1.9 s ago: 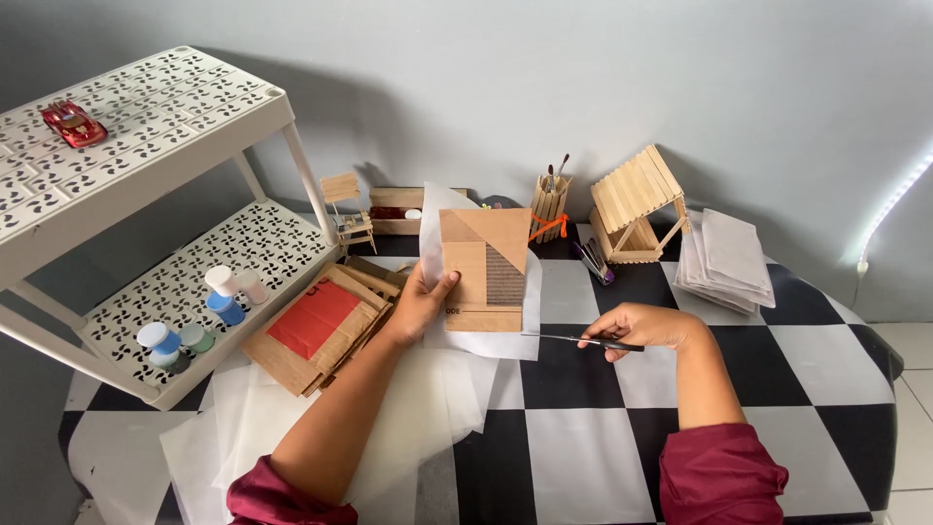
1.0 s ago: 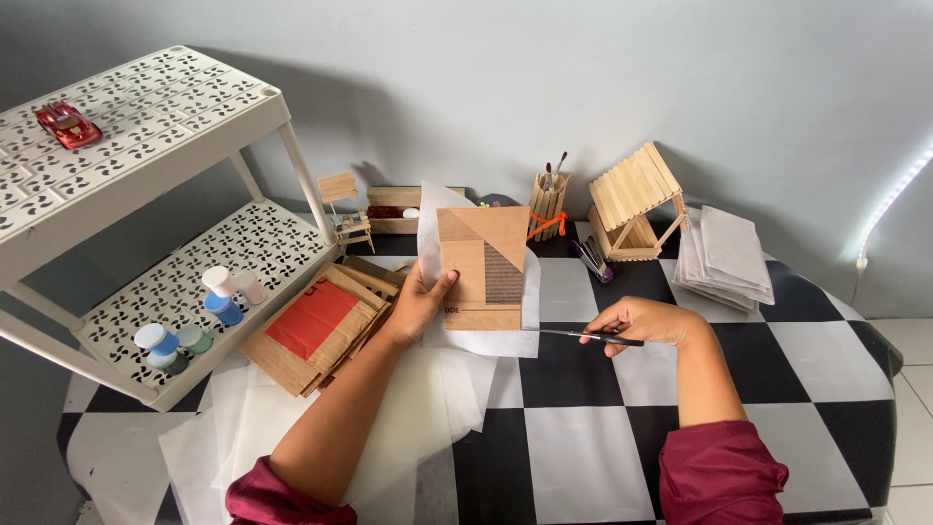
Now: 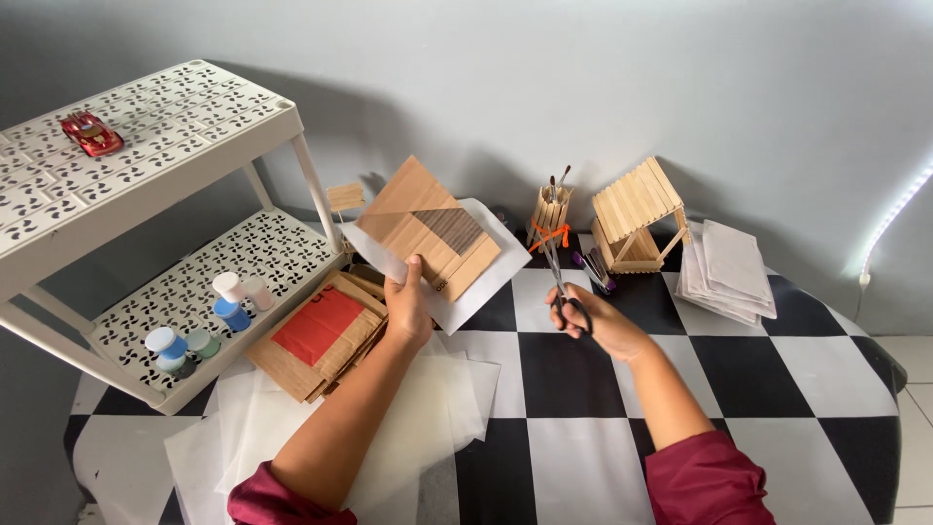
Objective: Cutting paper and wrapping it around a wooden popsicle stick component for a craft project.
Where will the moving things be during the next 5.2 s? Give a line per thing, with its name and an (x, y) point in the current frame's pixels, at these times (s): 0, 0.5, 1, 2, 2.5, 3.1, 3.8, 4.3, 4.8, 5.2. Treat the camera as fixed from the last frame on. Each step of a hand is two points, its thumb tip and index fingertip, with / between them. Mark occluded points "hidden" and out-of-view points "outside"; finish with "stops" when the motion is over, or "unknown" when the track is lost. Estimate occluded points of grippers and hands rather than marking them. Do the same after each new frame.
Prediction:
brown cardboard piece with dark striped print: (429, 229) (468, 249) (478, 260) (447, 254) (380, 232) (385, 233) (407, 240) (398, 237) (502, 285) (507, 343)
white translucent paper sheet: (443, 260) (476, 279) (481, 287) (470, 277) (407, 244) (412, 247) (426, 257) (417, 253) (515, 309) (497, 363)
black-handled scissors: (561, 289) (547, 305) (553, 301) (545, 302) (492, 351) (483, 361) (487, 348) (485, 352) (593, 310) (589, 296)
left hand: (418, 253)/(412, 250) (463, 280)/(455, 268) (464, 294)/(461, 278) (487, 283)/(469, 276) (426, 254)/(390, 245) (432, 254)/(401, 244) (451, 265)/(426, 255) (440, 261)/(407, 251) (482, 340)/(494, 295) (452, 363)/(474, 329)
right hand: (561, 303)/(548, 301) (502, 322)/(519, 300) (518, 323)/(534, 313) (517, 316)/(526, 306) (479, 362)/(479, 371) (468, 377)/(470, 380) (473, 365)/(475, 370) (470, 368)/(476, 372) (573, 286)/(550, 284) (591, 288)/(555, 287)

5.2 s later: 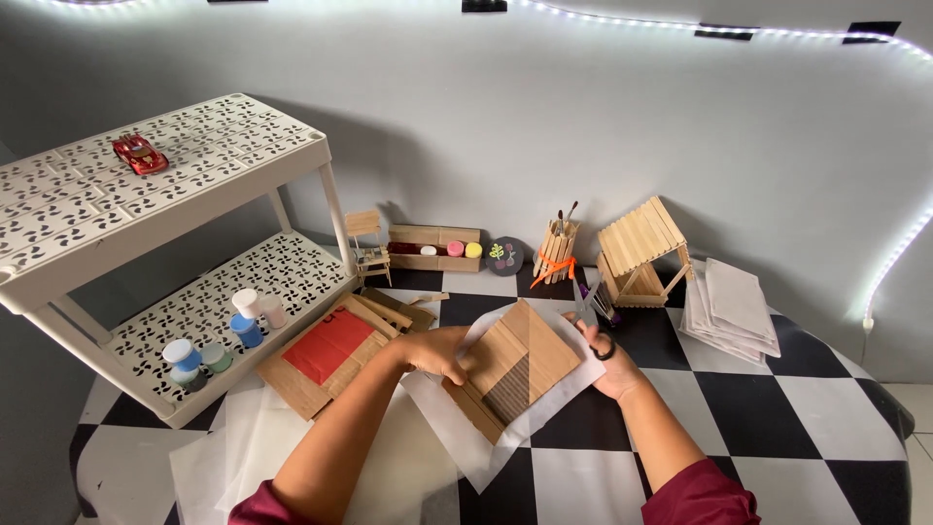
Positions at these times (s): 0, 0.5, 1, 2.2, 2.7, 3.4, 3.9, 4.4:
brown cardboard piece with dark striped print: (510, 370) (514, 330) (527, 299) (506, 301) (513, 297) (506, 315) stops
white translucent paper sheet: (500, 391) (503, 338) (520, 310) (502, 313) (526, 313) (501, 313) stops
black-handled scissors: (592, 327) (587, 314) (598, 321) (590, 318) (598, 316) (595, 317) (602, 307) (598, 314)
left hand: (456, 388)/(478, 356) (407, 260)/(472, 273) (461, 349)/(475, 292) (472, 302)/(465, 290) (515, 318)/(491, 310) (498, 324)/(469, 308) (482, 300)/(459, 296) (479, 301)/(455, 296)
right hand: (594, 319)/(558, 317) (552, 331)/(566, 307) (558, 324)/(578, 311) (556, 328)/(563, 311) (557, 321)/(573, 310) (551, 329)/(567, 321) (554, 313)/(572, 304) (555, 319)/(573, 308)

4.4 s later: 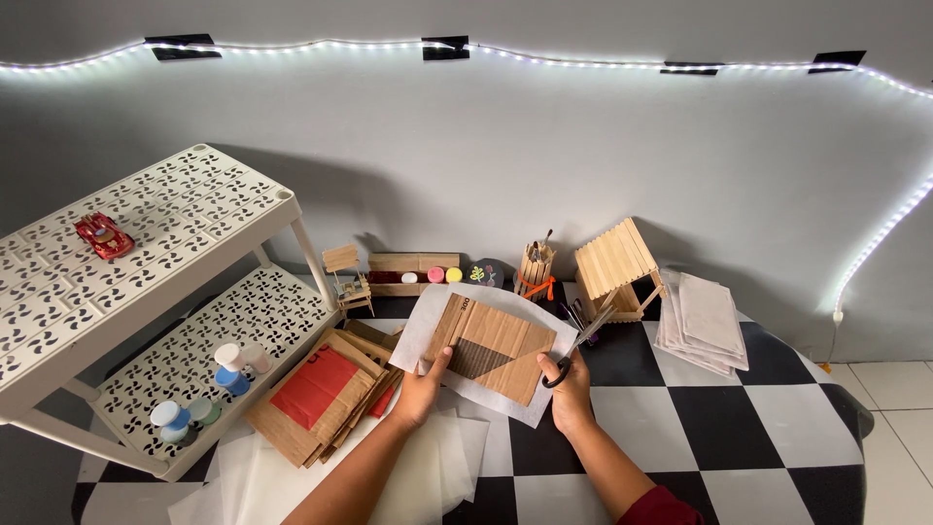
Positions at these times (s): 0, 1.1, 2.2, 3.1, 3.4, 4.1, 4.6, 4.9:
brown cardboard piece with dark striped print: (490, 349) (481, 341) (489, 332) (394, 297) (402, 301) (404, 301) (477, 350) (484, 371)
white translucent paper sheet: (483, 351) (478, 350) (484, 345) (399, 312) (405, 315) (407, 315) (488, 377) (486, 384)
black-handled scissors: (573, 349) (577, 339) (570, 344) (484, 406) (487, 403) (487, 400) (543, 363) (545, 365)
left hand: (459, 341)/(436, 331) (440, 331)/(428, 326) (445, 345)/(454, 351) (414, 328)/(413, 327) (420, 330)/(415, 328) (422, 331)/(412, 325) (449, 373)/(457, 338) (454, 375)/(464, 330)
right hand: (532, 354)/(549, 343) (534, 353)/(552, 338) (535, 360)/(547, 342) (470, 418)/(472, 429) (471, 414)/(476, 425) (470, 413)/(478, 423) (558, 352)/(509, 357) (515, 376)/(511, 348)

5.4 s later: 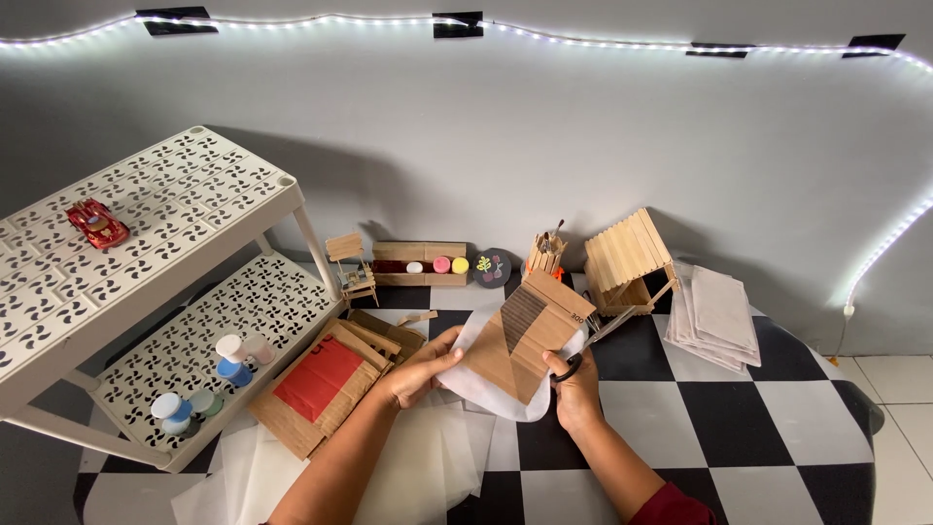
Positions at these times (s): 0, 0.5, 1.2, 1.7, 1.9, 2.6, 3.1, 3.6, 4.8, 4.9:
brown cardboard piece with dark striped print: (525, 335) (535, 335) (519, 318) (492, 293) (486, 290) (493, 294) (496, 294) (495, 294) (474, 275) (475, 275)
white translucent paper sheet: (506, 362) (499, 357) (494, 342) (464, 323) (460, 327) (465, 327) (467, 327) (467, 327) (448, 314) (449, 314)
black-handled scissors: (579, 351) (582, 361) (567, 357) (534, 369) (531, 373) (531, 367) (533, 366) (533, 363) (522, 387) (522, 387)
left hand: (463, 348)/(478, 330) (488, 360)/(487, 336) (468, 339)/(469, 322) (451, 327)/(448, 308) (448, 325)/(444, 311) (454, 330)/(448, 313) (460, 334)/(452, 316) (455, 331)/(449, 313) (444, 312)/(427, 294) (443, 313)/(426, 294)
right hand: (537, 355)/(557, 336) (540, 358)/(555, 352) (534, 361)/(544, 345) (509, 391)/(516, 373) (505, 396)/(508, 372) (506, 391)/(508, 345) (508, 386)/(511, 343) (509, 385)/(512, 342) (523, 423)/(517, 407) (522, 424)/(517, 408)

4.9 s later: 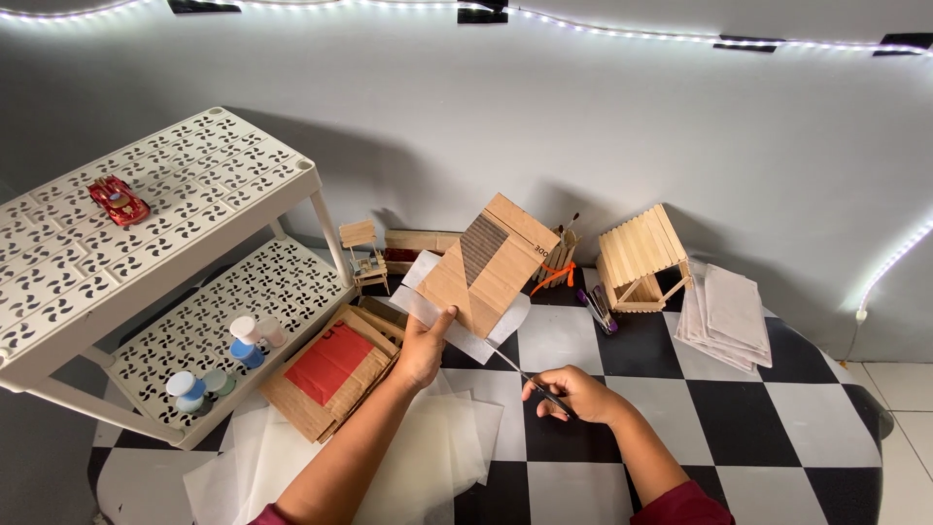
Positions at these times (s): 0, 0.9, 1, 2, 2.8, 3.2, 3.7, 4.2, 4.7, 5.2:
brown cardboard piece with dark striped print: (488, 267) (508, 337) (502, 352) (506, 373) (507, 373) (510, 351) (540, 359) (543, 358) (544, 360) (543, 367)
white translucent paper sheet: (461, 305) (491, 350) (492, 360) (496, 378) (496, 376) (504, 355) (518, 361) (516, 356) (518, 360) (510, 362)
black-handled scissors: (532, 381) (577, 383) (582, 378) (596, 330) (600, 316) (615, 329) stops
left hand: (456, 304)/(439, 285) (453, 336)/(454, 317) (456, 341)/(460, 311) (463, 352)/(473, 321) (459, 355)/(473, 321) (456, 341)/(463, 299) (489, 352)/(495, 323) (466, 341)/(486, 338) (479, 349)/(494, 337) (489, 344)/(496, 354)
right hand: (531, 417)/(525, 401) (583, 427)/(570, 359) (590, 416)/(584, 357) (598, 354)/(601, 341) (599, 332)/(605, 322) (575, 344)/(580, 323) (500, 395)/(493, 359) (504, 390)/(499, 357) (499, 401)/(500, 358) (496, 407)/(496, 368)

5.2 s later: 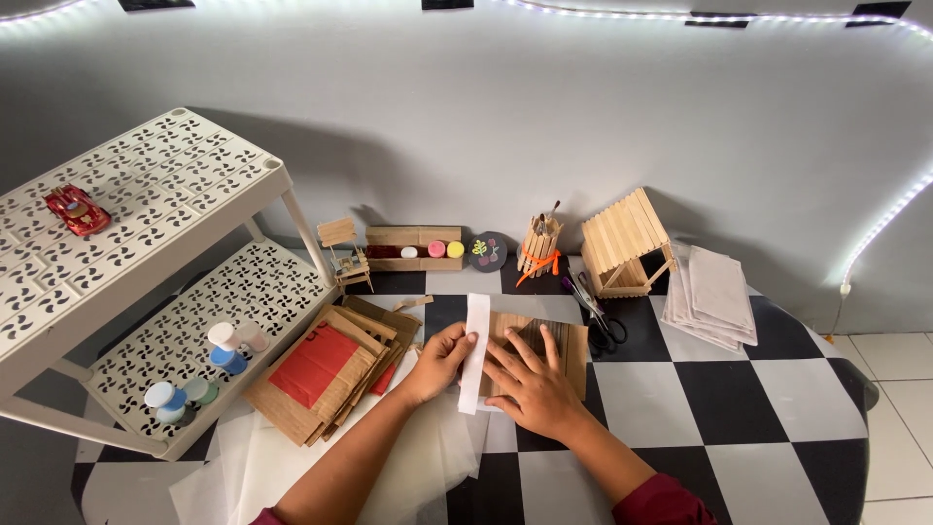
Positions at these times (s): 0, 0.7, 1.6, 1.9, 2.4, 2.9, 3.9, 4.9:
brown cardboard piece with dark striped print: (529, 357) (477, 268) (504, 290) (478, 278) (440, 265) (455, 271) (450, 272) (473, 281)
white translucent paper sheet: (496, 354) (465, 313) (502, 335) (490, 321) (463, 309) (474, 316) (472, 316) (493, 328)
black-handled scissors: (599, 315) (599, 315) (599, 315) (591, 308) (586, 316) (557, 331) (572, 321) (572, 321)
small purple stapler: (585, 295) (585, 295) (585, 295) (585, 295) (585, 295) (585, 295) (576, 300) (502, 377)
left hand: (474, 337)/(482, 346) (438, 313)/(444, 309) (487, 345)/(482, 337) (477, 334)/(471, 324) (464, 321)/(453, 315) (474, 326)/(460, 319) (470, 328)/(457, 316) (495, 345)/(483, 325)
right hand: (484, 400)/(481, 361) (499, 373)/(495, 376) (527, 344)/(531, 347) (582, 320)/(599, 302) (576, 331)/(593, 317) (548, 345)/(565, 335) (593, 307)/(590, 310) (499, 365)/(488, 370)

